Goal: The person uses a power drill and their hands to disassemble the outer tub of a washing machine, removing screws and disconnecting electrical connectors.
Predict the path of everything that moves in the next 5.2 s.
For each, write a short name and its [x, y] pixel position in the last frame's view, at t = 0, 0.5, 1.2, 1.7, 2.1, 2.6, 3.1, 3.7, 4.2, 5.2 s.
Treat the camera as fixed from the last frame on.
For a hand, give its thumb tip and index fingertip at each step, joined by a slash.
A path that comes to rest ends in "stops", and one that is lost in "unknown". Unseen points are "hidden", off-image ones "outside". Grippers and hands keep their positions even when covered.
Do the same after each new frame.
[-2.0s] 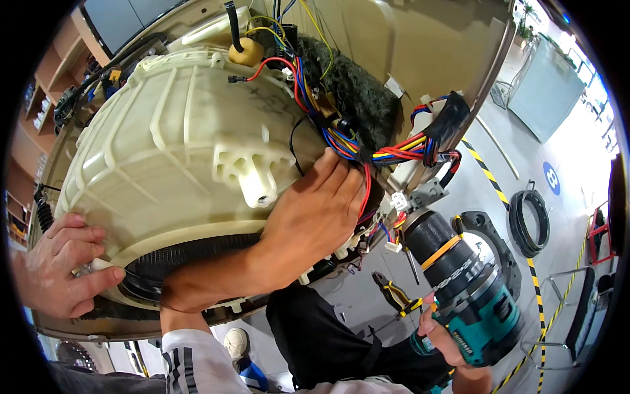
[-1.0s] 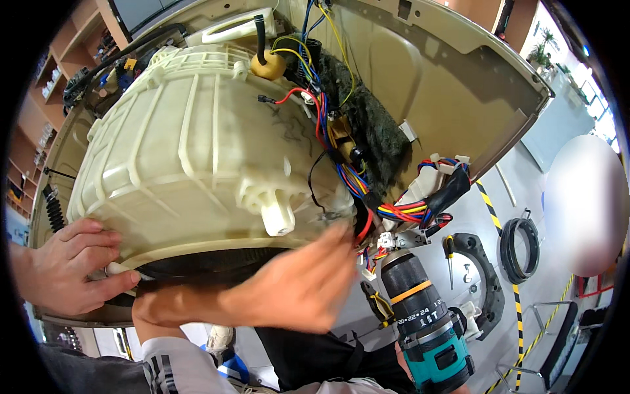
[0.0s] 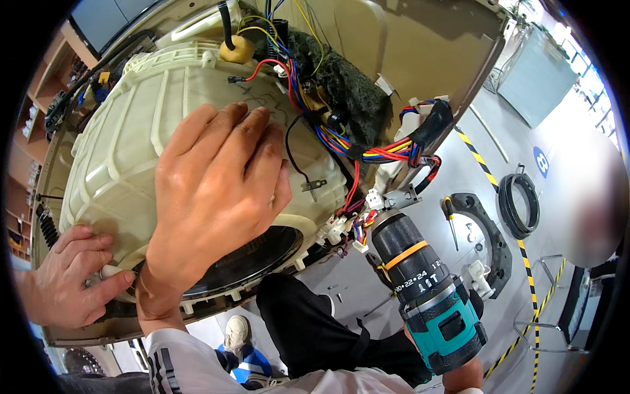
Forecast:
teal cordless drill with long bit: [428, 294] [449, 275] [438, 287] [444, 289] [444, 290] [445, 291] [447, 294] [448, 297] [450, 305] [460, 334]
right hand: [409, 317]/[409, 301] [411, 309]/[412, 291] [416, 307]/[412, 288] [440, 305]/[421, 293] [440, 304]/[418, 294] [434, 312]/[420, 299] [422, 312]/[419, 295] [417, 312]/[418, 297] [416, 318]/[419, 302] [431, 336]/[437, 323]

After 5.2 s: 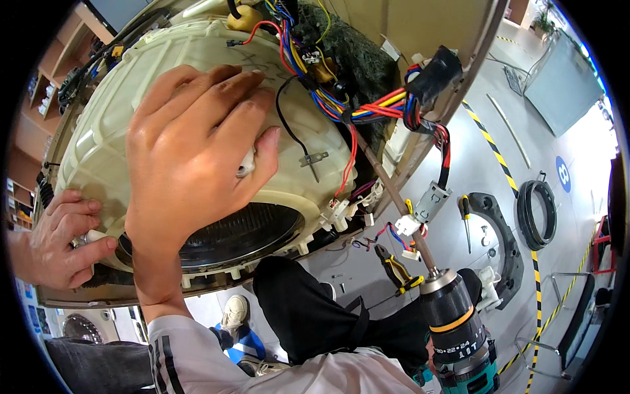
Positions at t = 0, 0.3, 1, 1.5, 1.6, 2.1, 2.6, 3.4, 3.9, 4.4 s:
teal cordless drill with long bit: [460, 347] [463, 363] [472, 380] [479, 387] [493, 385] [492, 259] [443, 252] stops
silver bolt: hidden hidden hidden [331, 257] [318, 243] [330, 267] [331, 273] [302, 244] [278, 219] hidden
left hand: [250, 127]/[262, 96] [255, 129]/[261, 91] [313, 237]/[324, 208] [312, 256]/[329, 241] [304, 253]/[317, 239] [328, 275]/[326, 270] [333, 279]/[333, 275] [297, 264]/[302, 262] [312, 226]/[290, 199] [310, 212]/[297, 190]
right hand: [428, 343]/[437, 329] [438, 354]/[447, 343] [464, 373]/[468, 365] [473, 391]/[474, 376] [477, 390]/[477, 374] [494, 273]/[496, 259] [457, 253]/[454, 241] [392, 259]/[383, 248] [334, 179]/[324, 172] [321, 172]/[314, 166]

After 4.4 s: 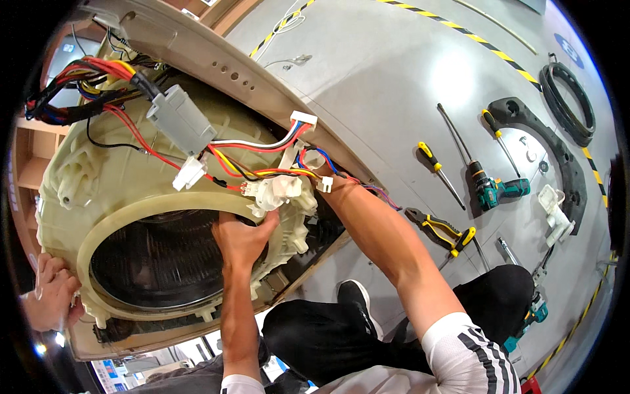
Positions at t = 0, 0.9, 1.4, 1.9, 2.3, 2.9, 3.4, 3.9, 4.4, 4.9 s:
bunch of silver screws: hidden hidden hidden [375, 260] [382, 265] [389, 259] stops
left hand: [272, 207]/[249, 189] [274, 214]/[260, 198] [275, 206]/[252, 189] [264, 198]/[240, 189] [250, 204]/[225, 185] [243, 206]/[215, 187] [234, 203]/[211, 196] [225, 206]/[205, 201] [228, 207]/[206, 200] [226, 208]/[195, 189]
right hand: [289, 157]/[281, 154] [281, 159]/[274, 153] [299, 160]/[293, 154] [377, 262]/[378, 257] [391, 261]/[393, 255] [298, 187]/[293, 184] [315, 185]/[309, 180] [275, 212]/[268, 206] [274, 203]/[271, 198] [274, 203]/[272, 198]

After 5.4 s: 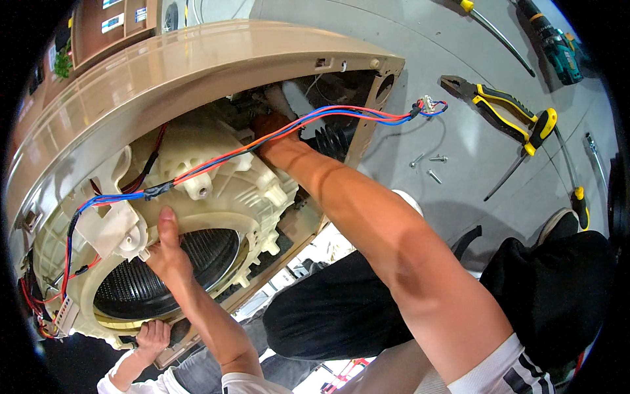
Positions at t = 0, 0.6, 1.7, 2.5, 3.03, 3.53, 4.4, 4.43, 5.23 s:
left hand: [163, 211]/[142, 205] [164, 211]/[139, 202] [161, 219]/[145, 211] [157, 231]/[157, 225] [163, 233]/[159, 227] [164, 238]/[159, 234] [153, 234]/[155, 226] [153, 235]/[155, 226] [168, 224]/[157, 220]
right hand: [256, 128]/[254, 118] [259, 135]/[256, 127] [308, 170]/[299, 160] [246, 85]/[240, 76] [245, 76]/[240, 64] [253, 75]/[247, 63] [261, 91]/[253, 78] [264, 92]/[255, 79] [359, 183]/[350, 173]

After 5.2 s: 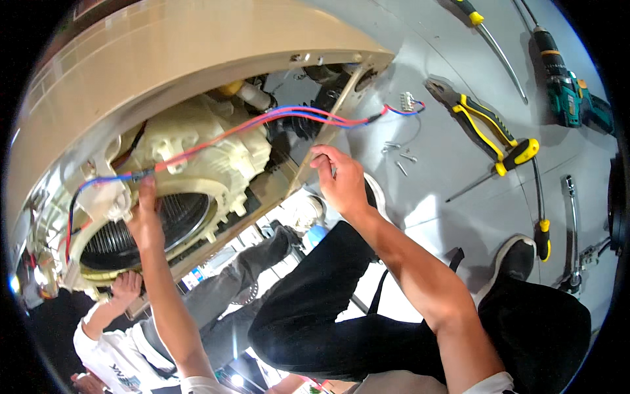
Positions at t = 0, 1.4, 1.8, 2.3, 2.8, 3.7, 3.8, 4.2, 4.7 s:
bunch of silver screws: [400, 157] [405, 132] [399, 163] [360, 264] [364, 273] [328, 281] [329, 280] [326, 286] hidden
left hand: [148, 182]/[138, 177] [351, 271]/[358, 267] [352, 245]/[367, 246] [353, 253]/[358, 251] [354, 268]/[358, 267] [329, 283]/[324, 279] [329, 283]/[324, 280] [333, 294]/[331, 291] [315, 286]/[314, 282]
right hand: [324, 162]/[317, 151] [414, 150]/[406, 137] [397, 171]/[399, 165] [364, 269]/[357, 271] [347, 291]/[341, 290] [361, 261]/[360, 258] [359, 260]/[358, 257] [352, 263]/[351, 259] [362, 293]/[359, 291]

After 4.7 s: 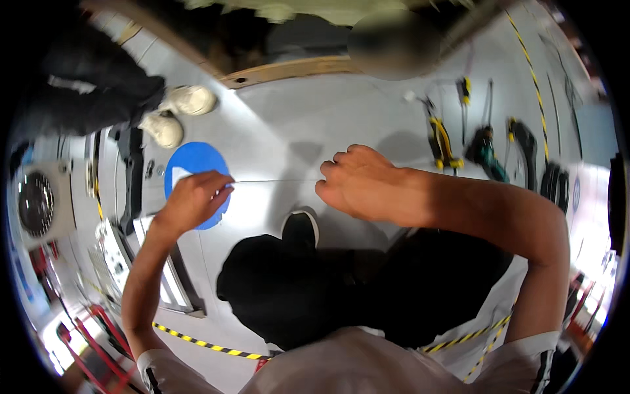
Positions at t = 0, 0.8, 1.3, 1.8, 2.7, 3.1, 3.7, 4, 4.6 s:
left hand: [224, 194]/[228, 185] [317, 138]/[326, 133] [457, 258]/[448, 241] outside outside outside/[494, 388] [480, 392]/[481, 384] outside outside
right hand: [352, 199]/[346, 197] [407, 213]/[401, 208] [556, 215]/[542, 202] unknown

